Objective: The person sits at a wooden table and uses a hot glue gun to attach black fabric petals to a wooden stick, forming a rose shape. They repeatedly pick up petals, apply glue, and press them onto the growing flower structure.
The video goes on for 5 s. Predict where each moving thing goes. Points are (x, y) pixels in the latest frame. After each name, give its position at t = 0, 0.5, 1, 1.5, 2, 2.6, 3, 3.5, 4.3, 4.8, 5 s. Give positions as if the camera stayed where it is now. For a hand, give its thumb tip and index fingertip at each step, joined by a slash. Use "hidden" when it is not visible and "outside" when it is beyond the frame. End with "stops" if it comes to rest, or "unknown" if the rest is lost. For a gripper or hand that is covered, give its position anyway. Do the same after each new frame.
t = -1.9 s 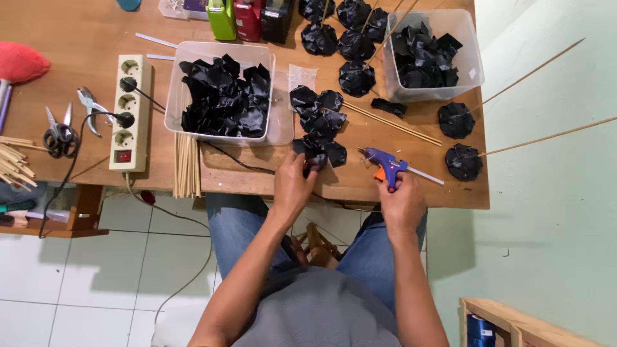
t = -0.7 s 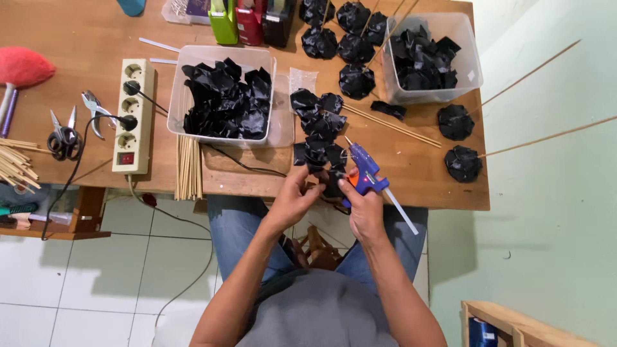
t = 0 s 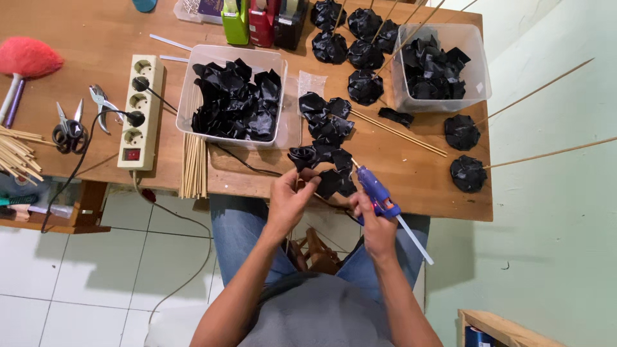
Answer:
blue hot glue gun: (376, 193) (369, 213) (361, 215) (373, 212) (380, 206) (389, 173) stops
black fabric rose on a wooden stick: (304, 157) (301, 157) (304, 159) (304, 159) (326, 173) (352, 206) (375, 227) (528, 257) (375, 235) (362, 231) (359, 230)
black fabric petal: (329, 183) (328, 186) (329, 186) (329, 186) (337, 197) (356, 246) (372, 261) (336, 207) (358, 217) (352, 220) (349, 219)
left hand: (318, 181)/(318, 176) (317, 181)/(318, 177) (320, 183)/(321, 179) (319, 183)/(319, 178) (331, 192)/(323, 195) (350, 238)/(341, 237) (365, 250)/(358, 249) (327, 200)/(326, 203) (347, 217)/(348, 215) (348, 223)/(349, 222) (342, 223)/(348, 217)
right hand: (359, 194)/(357, 199) (361, 216)/(361, 222) (351, 215)/(363, 228) (366, 210)/(373, 227) (370, 206)/(379, 223) (386, 205)/(390, 195) (352, 239)/(352, 227) (478, 243)/(475, 235) (373, 228)/(372, 232) (358, 226)/(362, 233) (357, 225)/(357, 228)

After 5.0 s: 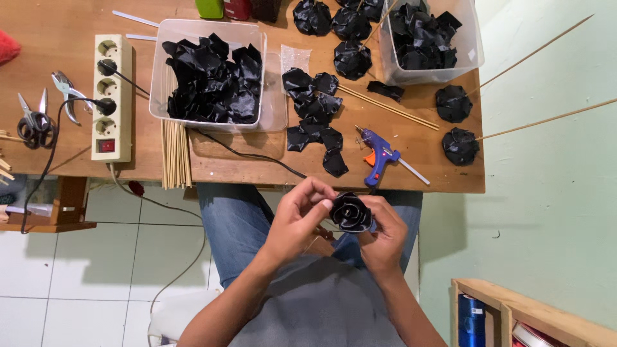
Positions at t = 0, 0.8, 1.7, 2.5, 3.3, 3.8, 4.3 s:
black fabric rose on a wooden stick: (351, 212) (334, 213) (342, 200) (336, 205) (340, 200) (298, 147) (296, 148)
left hand: (333, 206)/(339, 199) (329, 220)/(335, 169) (336, 209)/(334, 201) (333, 216)/(326, 172) (342, 217)/(340, 189) (305, 168)/(313, 171) (300, 169)/(320, 162)
right hand: (348, 207)/(349, 210) (333, 214)/(332, 213) (334, 215)/(337, 196) (335, 217)/(333, 199) (336, 217)/(338, 201) (337, 218)/(329, 206) (296, 244)/(304, 195)

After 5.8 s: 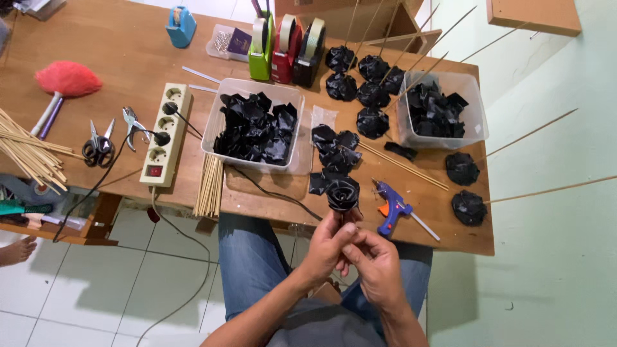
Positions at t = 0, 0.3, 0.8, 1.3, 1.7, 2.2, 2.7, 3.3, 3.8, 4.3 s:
black fabric rose on a wooden stick: (342, 194) (332, 203) (334, 196) (338, 192) (342, 197) stops
left hand: (354, 224)/(360, 220) (354, 227)/(348, 220) (350, 220)/(349, 223) (342, 213)/(356, 220) (342, 212)/(350, 224) (346, 218)/(362, 218) (337, 203)/(351, 238) (334, 196)/(346, 249) (336, 205)/(359, 231) (337, 211)/(365, 218)
right hand: (343, 244)/(344, 254) (344, 245)/(347, 248) (341, 240)/(338, 245) (337, 231)/(336, 235) (343, 224)/(339, 231) (328, 231)/(328, 236) (330, 230)/(324, 228) (336, 224)/(329, 234) (330, 233)/(327, 234) (326, 241)/(324, 236)

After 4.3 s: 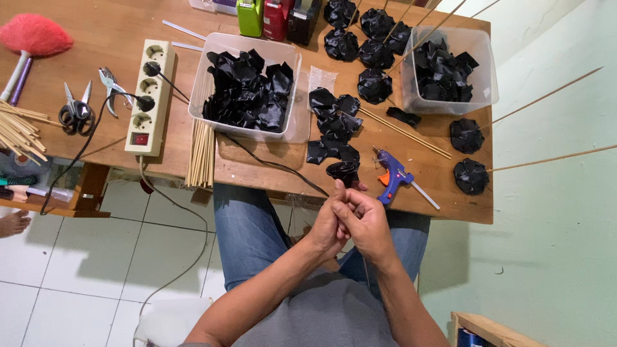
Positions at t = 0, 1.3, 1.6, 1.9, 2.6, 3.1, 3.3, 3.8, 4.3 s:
black fabric rose on a wooden stick: (342, 172) (339, 172) (338, 172) (336, 171) (336, 170) (324, 160) (323, 162) (325, 166) (331, 166)
left hand: (337, 182)/(365, 188) (340, 182)/(364, 186) (341, 180)/(365, 184) (332, 179)/(360, 185) (330, 170)/(352, 214) (328, 178)/(344, 172) (336, 182)/(343, 173) (337, 188)/(340, 174) (331, 188)/(349, 181)
right hand: (325, 212)/(323, 207) (321, 208)/(315, 207) (328, 207)/(322, 207) (331, 205)/(324, 206) (335, 204)/(327, 208) (337, 204)/(337, 197) (339, 203)/(340, 200) (341, 207)/(340, 209) (342, 199)/(341, 213)

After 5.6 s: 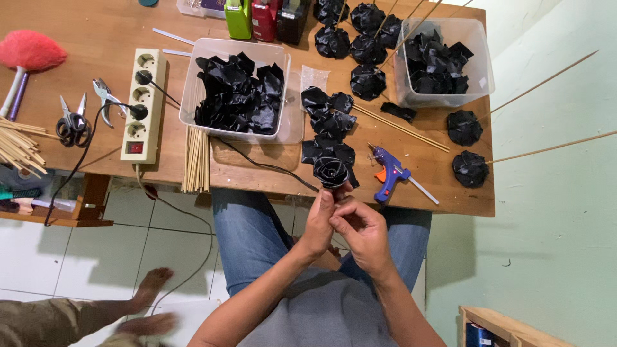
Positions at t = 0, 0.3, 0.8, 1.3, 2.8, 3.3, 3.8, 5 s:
black fabric rose on a wooden stick: (331, 173) (327, 171) (317, 161) (316, 153) (323, 163) (321, 162) (319, 166) (309, 166)
left hand: (324, 193)/(347, 189) (326, 189)/(348, 187) (316, 180)/(339, 181) (316, 172)/(339, 171) (322, 190)/(344, 180) (320, 183)/(339, 175) (331, 185)/(341, 183) (319, 185)/(326, 187)
right hand: (329, 217)/(332, 218) (331, 211)/(332, 220) (325, 221)/(326, 197) (327, 221)/(328, 200) (329, 233)/(337, 218) (323, 224)/(331, 211) (348, 209)/(334, 210) (347, 204)/(344, 186)

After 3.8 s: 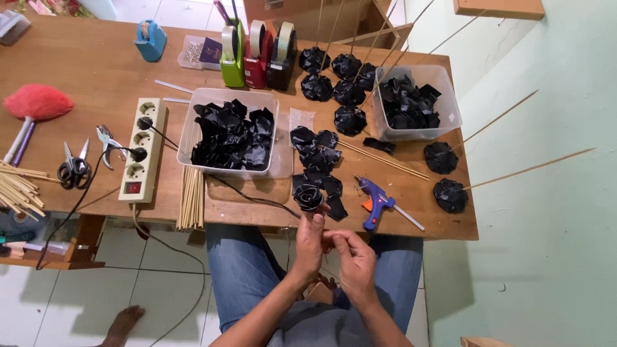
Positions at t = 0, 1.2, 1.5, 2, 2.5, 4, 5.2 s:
blue hot glue gun: (377, 197) (377, 197) (377, 197) (377, 197) (377, 197) (380, 188) (354, 239)
black fabric rose on a wooden stick: (308, 198) (299, 199) (300, 197) (298, 192) (331, 195) (293, 184) (303, 195)
black fabric petal: (336, 209) (332, 206) (333, 208) (333, 218) (342, 225) (319, 206) (325, 213)
left hand: (319, 215)/(329, 212) (309, 215)/(316, 217) (314, 216)/(319, 217) (308, 211)/(315, 214) (343, 219)/(339, 222) (310, 202)/(310, 200) (313, 211)/(307, 221)
right hand: (335, 236)/(323, 238) (337, 233)/(333, 215) (339, 230)/(332, 214) (338, 233)/(339, 230) (351, 216)/(349, 199) (375, 210)/(376, 200) (344, 241)/(351, 254)

